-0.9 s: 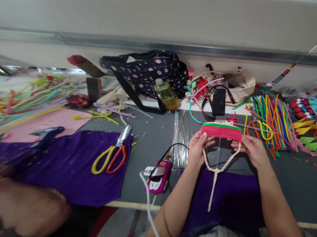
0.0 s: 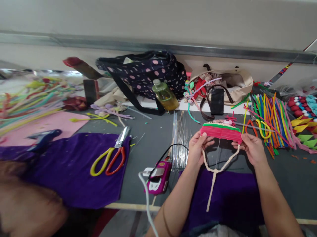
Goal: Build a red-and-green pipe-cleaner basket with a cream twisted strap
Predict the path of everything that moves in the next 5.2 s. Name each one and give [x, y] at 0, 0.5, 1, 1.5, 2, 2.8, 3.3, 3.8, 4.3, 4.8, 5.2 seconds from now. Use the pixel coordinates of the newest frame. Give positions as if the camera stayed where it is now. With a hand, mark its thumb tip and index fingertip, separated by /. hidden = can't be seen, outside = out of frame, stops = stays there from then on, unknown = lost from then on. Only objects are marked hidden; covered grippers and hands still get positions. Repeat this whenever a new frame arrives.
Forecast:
left hand: [207, 133]/[207, 132] [209, 134]/[208, 132] [208, 134]/[206, 133] [207, 134]/[206, 132] [208, 134]/[207, 133] [202, 132]/[206, 138] [201, 132]/[204, 138] [204, 134]/[207, 135] [209, 138]/[207, 128] [205, 134]/[206, 128] [201, 132]/[201, 132]

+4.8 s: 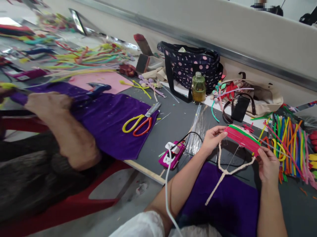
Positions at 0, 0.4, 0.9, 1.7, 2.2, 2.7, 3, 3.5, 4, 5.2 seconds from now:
red-and-green pipe-cleaner basket with cream strap: [242, 139] [241, 139] [240, 139] [243, 138] [243, 138] [241, 139] [240, 138] [237, 138] [236, 136] [234, 122]
left hand: [228, 133]/[228, 129] [225, 130]/[224, 131] [224, 130]/[222, 131] [229, 138]/[226, 127] [228, 135]/[226, 129] [232, 138]/[227, 129] [230, 136]/[226, 129] [233, 139]/[230, 132] [231, 138]/[229, 132] [225, 131]/[227, 128]
right hand: [259, 150]/[260, 148] [257, 150]/[259, 148] [257, 150]/[259, 148] [260, 150]/[262, 148] [260, 150]/[261, 149] [259, 150]/[260, 149] [260, 150]/[257, 148] [240, 146]/[244, 132] [242, 145]/[244, 132] [255, 150]/[258, 144]

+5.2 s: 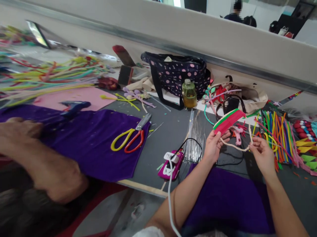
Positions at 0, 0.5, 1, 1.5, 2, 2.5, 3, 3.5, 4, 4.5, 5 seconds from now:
red-and-green pipe-cleaner basket with cream strap: [228, 122] [230, 135] [222, 130] [222, 133] [222, 133] [223, 133] [225, 134] stops
left hand: [221, 132]/[222, 129] [231, 143]/[234, 141] [229, 138]/[228, 134] [232, 141]/[230, 139] [233, 140]/[230, 141] [233, 140]/[229, 141] [234, 143]/[232, 143] [233, 142]/[231, 141] [234, 142]/[231, 142] [234, 143]/[231, 143] [235, 144]/[233, 145]
right hand: [251, 145]/[252, 139] [263, 136]/[258, 130] [243, 142]/[240, 141] [237, 144]/[236, 143] [234, 147]/[237, 142] [235, 148]/[236, 140] [236, 149]/[238, 144] [236, 149]/[237, 143] [236, 149]/[238, 142] [240, 148]/[238, 143] [242, 146]/[240, 145]

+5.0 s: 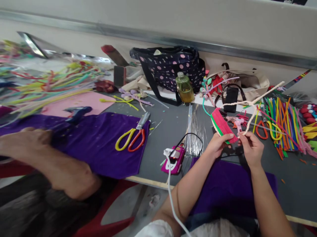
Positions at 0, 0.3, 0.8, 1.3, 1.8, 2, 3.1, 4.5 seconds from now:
red-and-green pipe-cleaner basket with cream strap: [223, 126] [222, 125] [224, 126] [225, 127] [224, 129] [219, 126] [206, 124] [207, 124]
pink hot glue gun: [238, 123] [238, 123] [238, 123] [238, 123] [238, 123] [238, 123] [239, 124] [241, 130]
left hand: [234, 135]/[232, 136] [235, 135]/[233, 135] [237, 138]/[237, 138] [236, 136]/[236, 136] [233, 135]/[233, 135] [228, 131]/[227, 131] [212, 122]/[213, 124] [213, 123]/[213, 127]
right hand: [242, 136]/[239, 135] [238, 138]/[240, 134] [241, 136]/[241, 134] [240, 136]/[241, 135] [239, 134]/[238, 131] [235, 128]/[232, 125] [237, 128]/[239, 128] [239, 137]/[241, 137]

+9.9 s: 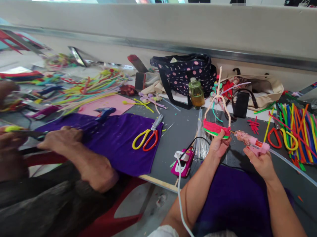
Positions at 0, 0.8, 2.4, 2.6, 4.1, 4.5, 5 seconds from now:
red-and-green pipe-cleaner basket with cream strap: [216, 130] [218, 129] [215, 129] [217, 130] [226, 130] [227, 131] [225, 132]
pink hot glue gun: [254, 144] [254, 145] hidden hidden [208, 125] stops
left hand: [224, 128]/[224, 130] [226, 130]/[225, 131] [229, 137]/[225, 129] [229, 136]/[226, 131] [243, 140]/[236, 138] [242, 140]/[237, 137] [238, 137]/[236, 134]
right hand: [245, 149]/[243, 149] [246, 149]/[245, 147] [214, 125]/[216, 125] [222, 124]/[221, 124] [247, 137]/[246, 137] [245, 139]/[245, 136] [242, 143]/[242, 132]

